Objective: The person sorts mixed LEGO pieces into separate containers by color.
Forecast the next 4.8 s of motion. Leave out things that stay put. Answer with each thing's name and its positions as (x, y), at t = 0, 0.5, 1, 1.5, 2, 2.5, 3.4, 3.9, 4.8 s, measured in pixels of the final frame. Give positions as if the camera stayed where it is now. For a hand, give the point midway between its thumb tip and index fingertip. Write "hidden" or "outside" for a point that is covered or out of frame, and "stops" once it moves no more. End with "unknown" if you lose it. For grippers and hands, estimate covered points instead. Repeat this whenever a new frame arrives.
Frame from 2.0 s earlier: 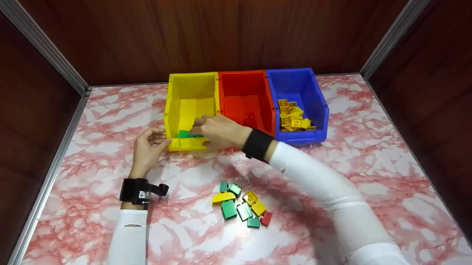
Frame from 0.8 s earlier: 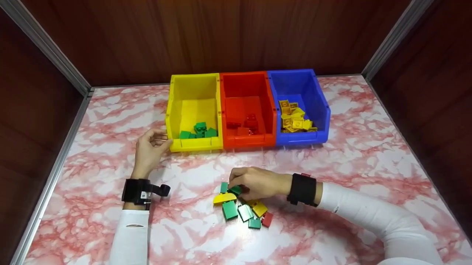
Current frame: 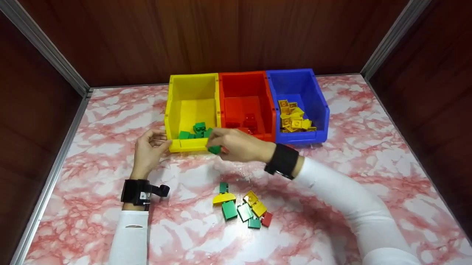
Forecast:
green LEGO brick: (215, 149) (197, 130) hidden hidden hidden hidden hidden hidden hidden
small green LEGO brick: (224, 188) (224, 188) (224, 188) (224, 188) (224, 188) (222, 184) (197, 131) hidden hidden
right hand: (216, 150) (197, 130) (191, 134) (204, 162) (224, 189) (224, 184) (203, 132) (205, 130) (223, 195)

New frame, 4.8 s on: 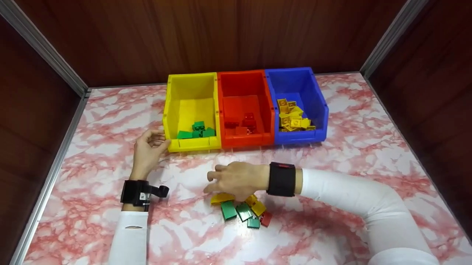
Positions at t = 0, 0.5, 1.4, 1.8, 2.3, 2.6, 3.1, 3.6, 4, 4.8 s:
curved yellow LEGO piece: (223, 198) (222, 199) (255, 154) (283, 119) (294, 107) (296, 110) (296, 110) (296, 110) (296, 110) hidden
yellow LEGO brick: (251, 199) (251, 199) (251, 199) (251, 199) (251, 199) (251, 199) (251, 199) (251, 199) (249, 197) (261, 177)
right hand: (222, 195) (227, 196) (258, 153) (287, 119) (295, 103) (291, 108) (274, 135) (251, 179) (248, 194) (262, 176)

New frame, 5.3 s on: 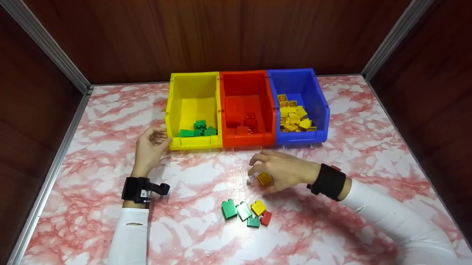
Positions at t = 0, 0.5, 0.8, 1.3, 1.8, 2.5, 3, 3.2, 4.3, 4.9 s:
yellow LEGO brick: (264, 179) (264, 183) (271, 166) (293, 122) (290, 122) (290, 126) stops
yellow LEGO brick: (258, 208) (258, 208) (258, 208) (258, 208) (258, 208) (258, 208) (257, 207) (257, 207) (267, 188) (264, 188)
right hand: (260, 182) (265, 186) (269, 171) (291, 124) (288, 123) (270, 155) (259, 199) (258, 202) (266, 177) (262, 188)

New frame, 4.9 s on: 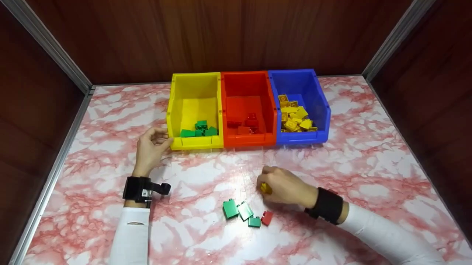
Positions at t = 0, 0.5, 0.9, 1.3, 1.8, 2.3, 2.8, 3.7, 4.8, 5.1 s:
yellow LEGO brick: (265, 188) (274, 172) (295, 128) (299, 111) (298, 111) hidden hidden hidden hidden hidden
large green LEGO brick: (231, 209) (231, 209) (231, 209) (231, 209) (231, 209) (231, 209) (231, 209) (214, 155) (211, 118) (210, 109)
right hand: (263, 188) (273, 174) (293, 131) (298, 110) (294, 110) (261, 151) (231, 214) (214, 160) (207, 132) (213, 148)

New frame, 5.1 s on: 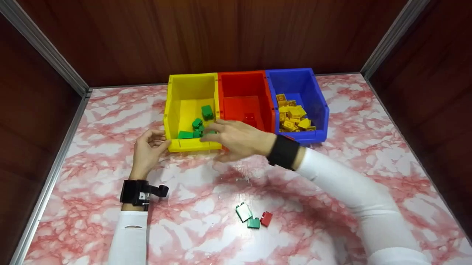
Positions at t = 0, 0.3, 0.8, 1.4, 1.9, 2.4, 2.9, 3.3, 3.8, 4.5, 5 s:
glossy green LEGO brick: (243, 212) (243, 212) (244, 214) (236, 188) (212, 144) (198, 128) (205, 124) (210, 121) stops
small green LEGO brick: (254, 223) (254, 223) (254, 223) (254, 223) (254, 223) (254, 223) (254, 223) (254, 223) (257, 221) (252, 215) (229, 166)
right hand: (211, 149) (228, 180) (243, 218) (235, 193) (213, 147) (204, 128) (205, 139) (224, 173) (253, 217) (253, 213) (229, 166)

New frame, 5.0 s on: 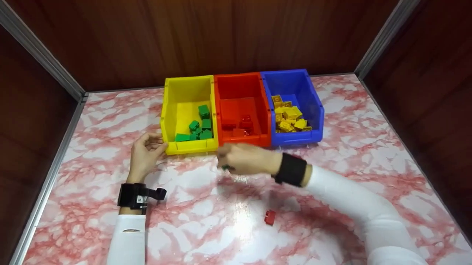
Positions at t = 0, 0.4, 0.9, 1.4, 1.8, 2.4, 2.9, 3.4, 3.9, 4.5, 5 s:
small green LEGO brick: (226, 167) (203, 137) hidden hidden hidden hidden hidden hidden hidden hidden hidden
small red LEGO brick: (270, 217) (270, 217) (270, 217) (270, 217) (270, 217) (270, 217) (269, 218) (266, 185) (252, 139) (237, 127) hidden
right hand: (226, 167) (204, 136) (201, 129) (202, 131) (222, 152) (264, 210) (275, 220) (267, 189) (250, 142) (236, 129) (236, 127)

